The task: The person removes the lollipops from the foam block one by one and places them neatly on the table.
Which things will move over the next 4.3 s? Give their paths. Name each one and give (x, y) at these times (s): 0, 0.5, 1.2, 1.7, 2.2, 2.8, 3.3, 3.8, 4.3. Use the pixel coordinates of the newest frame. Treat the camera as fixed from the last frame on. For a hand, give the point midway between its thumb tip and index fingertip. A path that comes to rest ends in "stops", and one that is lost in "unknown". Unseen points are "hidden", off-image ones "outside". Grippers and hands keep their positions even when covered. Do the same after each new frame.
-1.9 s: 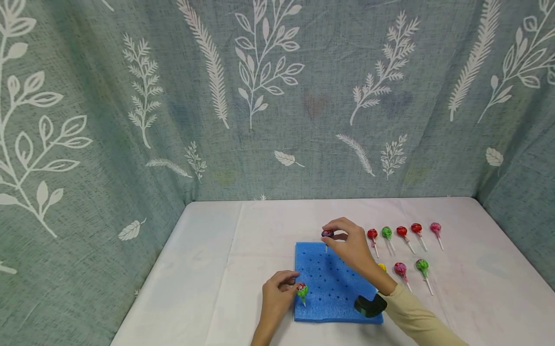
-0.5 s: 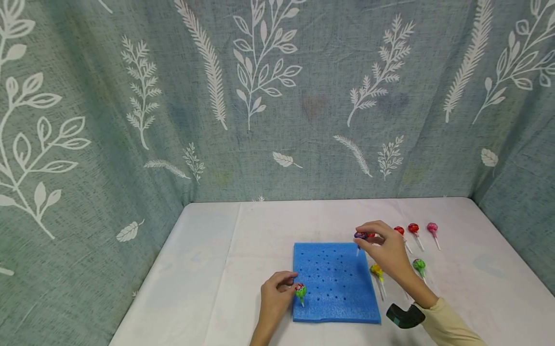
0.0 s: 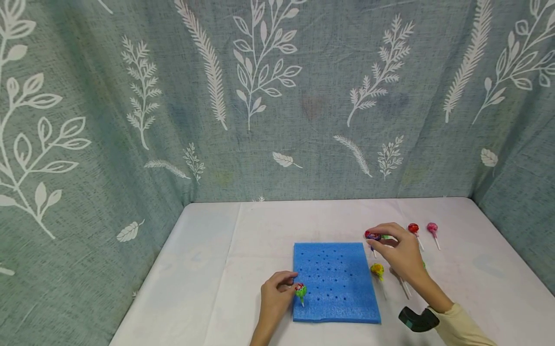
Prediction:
purple lollipop: (374, 236) (390, 238) (412, 240) (429, 242) (436, 246) (436, 251) (433, 256) stops
right hand: (358, 234) (374, 235) (396, 236) (413, 237) (418, 240) (416, 246) (417, 255) stops

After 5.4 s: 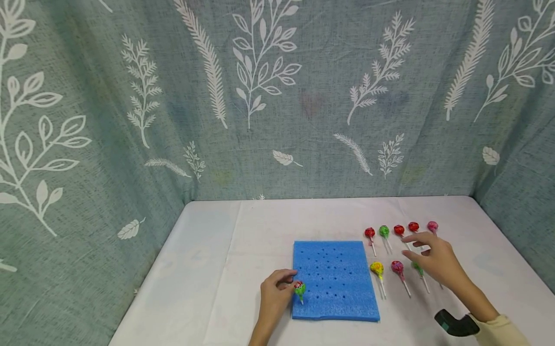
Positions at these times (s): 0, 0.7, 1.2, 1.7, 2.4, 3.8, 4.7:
green and pink lollipop: (299, 287) (299, 287) (299, 287) (299, 287) (299, 287) (297, 291) (306, 277)
right hand: (391, 247) (359, 253) (343, 260) (326, 266) (307, 276) (280, 292) (290, 276)

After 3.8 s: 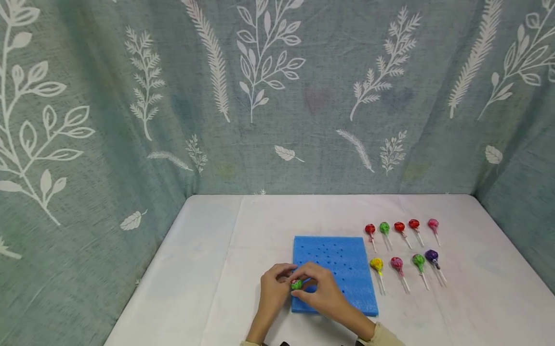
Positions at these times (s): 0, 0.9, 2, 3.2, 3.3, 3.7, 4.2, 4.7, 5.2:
green and pink lollipop: (297, 284) (306, 271) (343, 259) (377, 245) (379, 246) (391, 247) (404, 249) (415, 250) (423, 248)
right hand: (280, 284) (290, 269) (327, 257) (362, 244) (364, 243) (373, 245) (387, 247) (397, 246) (406, 245)

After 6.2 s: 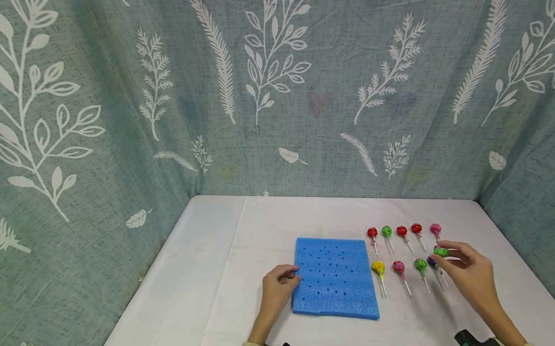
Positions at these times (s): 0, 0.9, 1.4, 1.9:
green and pink lollipop: (441, 252) (451, 251) (450, 257) hidden
right hand: (424, 248) (434, 248) (436, 257) unknown

